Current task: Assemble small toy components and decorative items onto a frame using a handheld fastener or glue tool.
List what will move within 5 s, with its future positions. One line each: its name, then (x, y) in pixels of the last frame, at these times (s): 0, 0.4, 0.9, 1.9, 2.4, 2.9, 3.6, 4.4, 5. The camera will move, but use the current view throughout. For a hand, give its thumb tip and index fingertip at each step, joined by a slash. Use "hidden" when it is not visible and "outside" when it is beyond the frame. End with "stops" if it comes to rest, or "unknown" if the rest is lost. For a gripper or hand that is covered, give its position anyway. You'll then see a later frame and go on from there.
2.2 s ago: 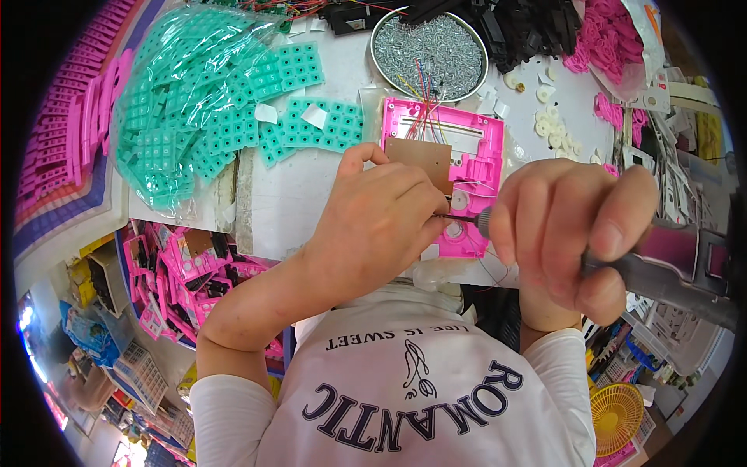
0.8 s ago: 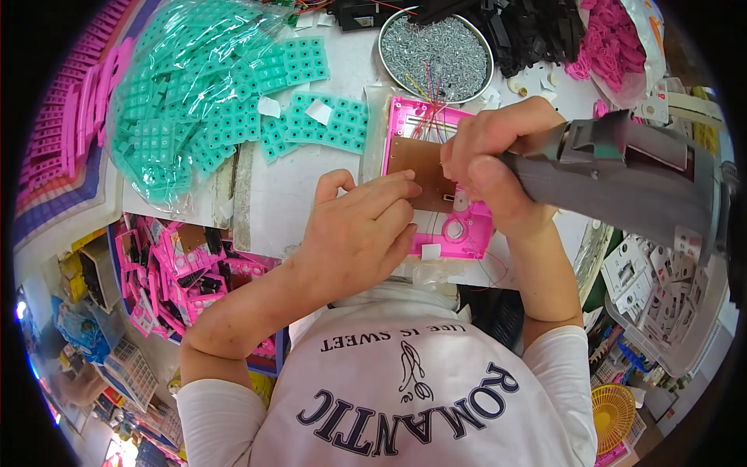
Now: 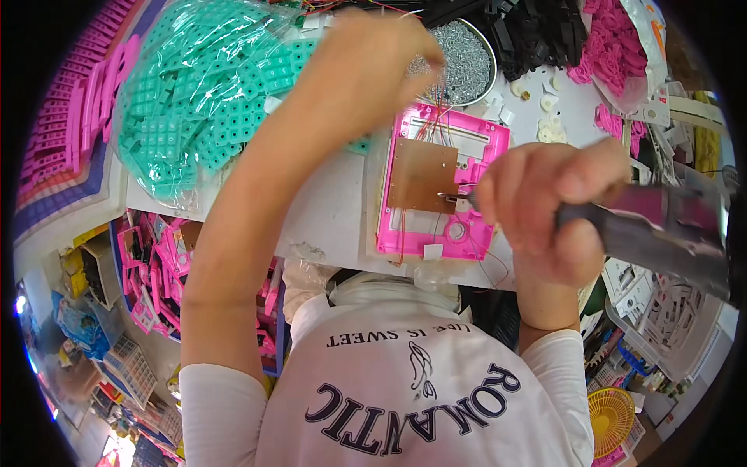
grey electric screwdriver: (636, 239) (601, 245) (590, 236) (611, 152) (580, 138) (634, 76) stops
pink toy housing with circuit board: (441, 183) (441, 183) (441, 183) (426, 184) (430, 188) (445, 190) (447, 183) stops
left hand: (436, 93)/(427, 80) (420, 61)/(413, 60) (430, 82)/(417, 77) (402, 235)/(402, 207) (408, 257)/(408, 227) (376, 258)/(367, 241) (391, 225)/(398, 216) (396, 225)/(398, 215) (402, 227)/(402, 223)
right hand: (576, 255)/(567, 177) (477, 253)/(484, 200) (457, 258)/(467, 211) (470, 147)/(470, 103) (400, 148)/(416, 106) (455, 244)/(440, 229) (421, 217)/(425, 206) (425, 213)/(430, 205) (428, 219)/(429, 204)

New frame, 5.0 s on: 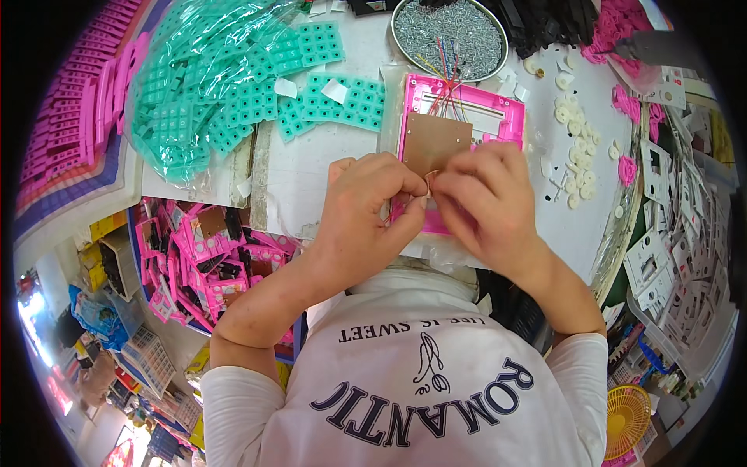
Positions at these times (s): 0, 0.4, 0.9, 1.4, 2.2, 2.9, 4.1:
left hand: (417, 204)/(417, 199) (420, 200)/(423, 197) (422, 197)/(425, 192) (420, 184)/(423, 183) (415, 189)/(428, 178) (377, 157)/(365, 173) (448, 217)/(457, 210)
right hand: (444, 196)/(444, 179) (445, 207)/(448, 196) (442, 202)/(447, 189) (435, 221)/(434, 208) (437, 222)/(429, 204) (433, 228)/(422, 191) (478, 228)/(478, 197)

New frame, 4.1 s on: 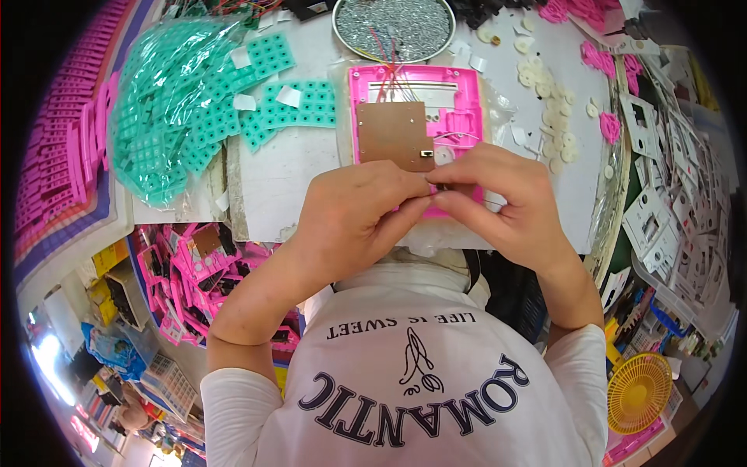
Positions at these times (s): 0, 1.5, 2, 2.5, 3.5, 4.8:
left hand: (413, 200)/(420, 190) (433, 259)/(456, 217) (430, 242)/(451, 210) (388, 85)/(378, 64) (386, 78)/(384, 60) (425, 108)/(425, 102)
right hand: (445, 206)/(439, 173) (465, 219)/(467, 203) (463, 171)/(460, 151) (412, 87)/(423, 83) (414, 43)/(396, 30) (449, 147)/(449, 132)

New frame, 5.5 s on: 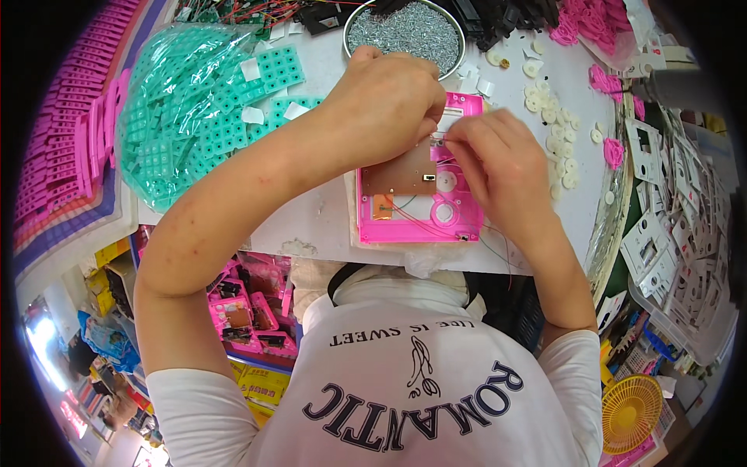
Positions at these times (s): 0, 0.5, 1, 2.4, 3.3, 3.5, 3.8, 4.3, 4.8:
long black plastic part: hidden hidden hidden hidden (533, 73) (482, 176) (429, 141) (427, 159) (424, 167)
left hand: (424, 124)/(424, 117) (427, 128)/(423, 125) (431, 129)/(425, 124) (418, 131)/(415, 124) (408, 139)/(407, 135) (405, 133)/(407, 127) (398, 129)/(404, 121) (392, 131)/(393, 123) (395, 138)/(391, 131)
right hand: (456, 152)/(459, 142) (451, 144)/(453, 135) (457, 182)/(447, 151) (448, 144)/(446, 114) (555, 108)/(560, 84) (515, 187)/(510, 169) (463, 168)/(464, 119) (453, 185)/(446, 136) (449, 186)/(442, 139)

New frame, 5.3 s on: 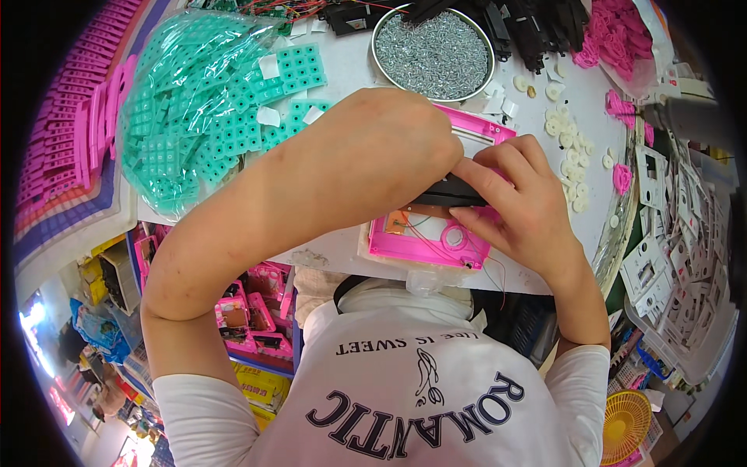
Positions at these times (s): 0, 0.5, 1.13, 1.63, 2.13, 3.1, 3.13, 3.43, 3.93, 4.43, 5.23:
grey electric screwdriver: (694, 117) (694, 117) (694, 117) (694, 117) (656, 103) (661, 252) (660, 251) (632, 257) (618, 303) (667, 55) (667, 55)
long black plastic part: (446, 190) (433, 186) (433, 185) (433, 182) (433, 182) (437, 184) (436, 184) (436, 187) (426, 190) (440, 179) (449, 129)
left hand: (419, 168)/(423, 159) (414, 166)/(409, 157) (418, 161)/(411, 151) (424, 65)/(424, 61) (449, 65)/(438, 55) (415, 210)/(415, 167) (417, 212)/(417, 168) (421, 211)/(419, 169) (419, 214)/(419, 180) (429, 209)/(413, 146) (424, 190)/(429, 124)
right hand: (468, 209)/(458, 164) (466, 208)/(449, 176) (463, 213)/(445, 169) unknown

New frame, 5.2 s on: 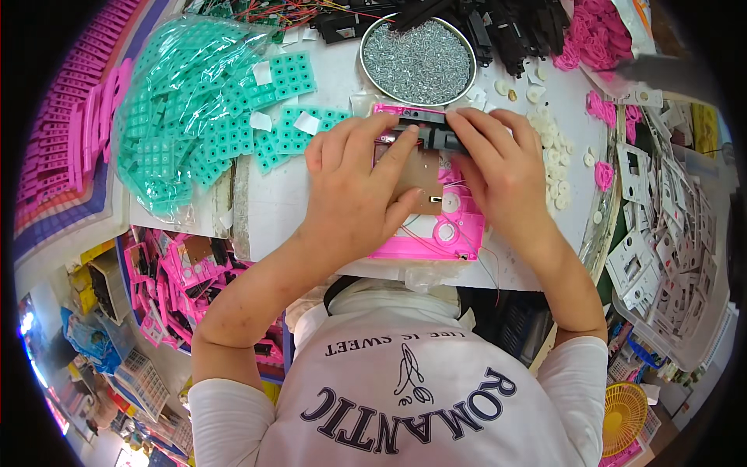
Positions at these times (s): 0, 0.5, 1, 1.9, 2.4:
grey electric screwdriver: (677, 74) (677, 74) (609, 74) (641, 118) (584, 52)
long black plastic part: (432, 131) (439, 131) (439, 131) (451, 134) (451, 136)
left hand: (409, 191)/(413, 127) (413, 62)/(401, 56) (434, 109)/(423, 106) (444, 151)/(449, 125) (431, 150)/(449, 121)
right hand: (461, 160)/(452, 117) (492, 170)/(487, 97) (645, 117)/outside (576, 92)/(561, 80) (596, 56)/(529, 9)

